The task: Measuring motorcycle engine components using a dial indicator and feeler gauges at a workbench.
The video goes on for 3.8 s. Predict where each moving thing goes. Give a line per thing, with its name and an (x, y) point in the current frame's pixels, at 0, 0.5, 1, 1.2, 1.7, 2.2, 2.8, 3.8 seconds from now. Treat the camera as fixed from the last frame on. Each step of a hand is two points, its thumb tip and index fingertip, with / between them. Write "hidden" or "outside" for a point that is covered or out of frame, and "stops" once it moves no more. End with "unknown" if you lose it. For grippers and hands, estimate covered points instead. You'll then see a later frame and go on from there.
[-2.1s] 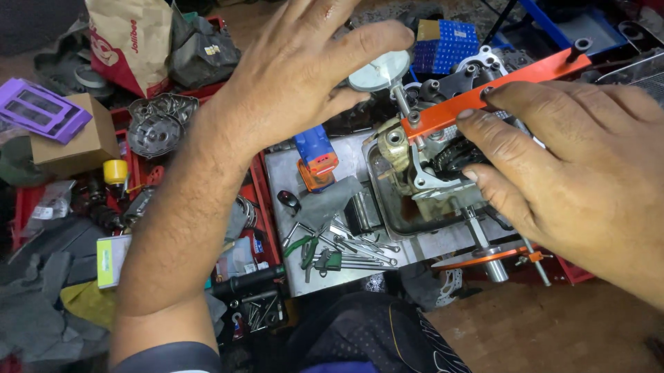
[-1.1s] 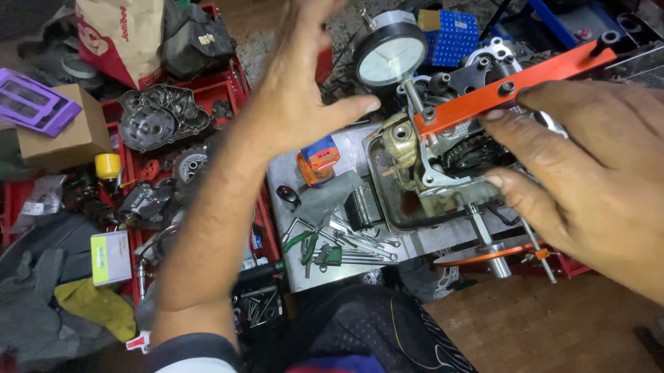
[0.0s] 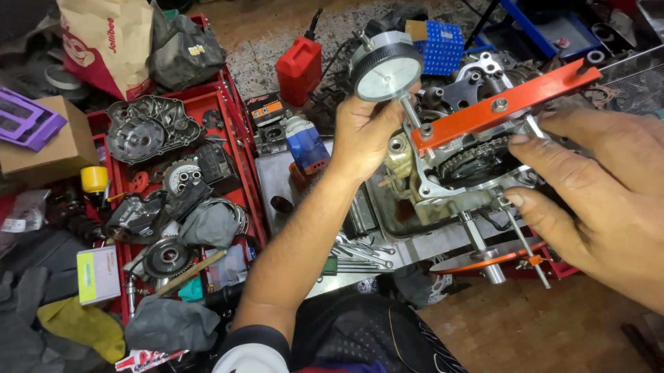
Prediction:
left hand: (407, 104)/(407, 79) (406, 104)/(406, 81) (405, 104)/(408, 81) (406, 103)/(407, 81) (402, 103)/(404, 82) (409, 101)/(414, 80) (412, 95)/(422, 72) (413, 93)/(421, 65)

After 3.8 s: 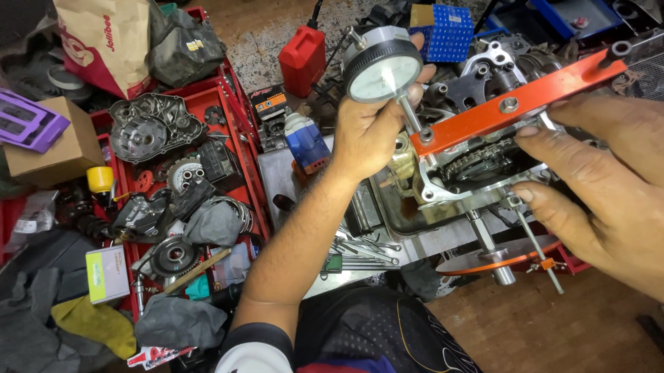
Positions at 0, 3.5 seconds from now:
round dial indicator: (383, 69) (394, 59)
left hand: (414, 91)/(423, 60) (395, 97)/(360, 64)
right hand: (525, 191)/(527, 125) (431, 67)/(434, 31)

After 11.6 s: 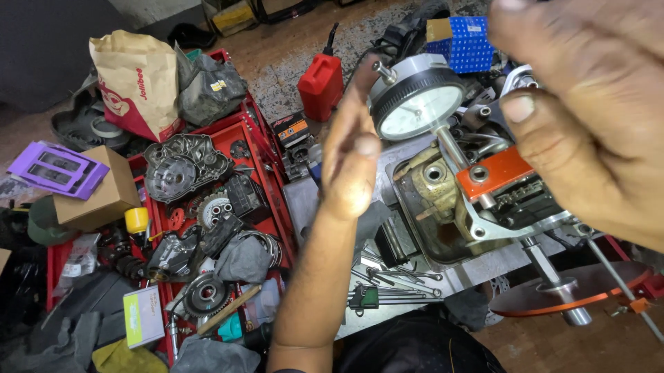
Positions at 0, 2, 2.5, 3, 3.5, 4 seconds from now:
round dial indicator: (417, 102) (411, 97) (420, 87) (420, 87) hidden hidden
left hand: (375, 146)/(373, 83) (453, 110)/(468, 79) (428, 156)/(420, 112) (369, 287)/(358, 267) (426, 176)/(410, 147) (430, 98)/(428, 79)

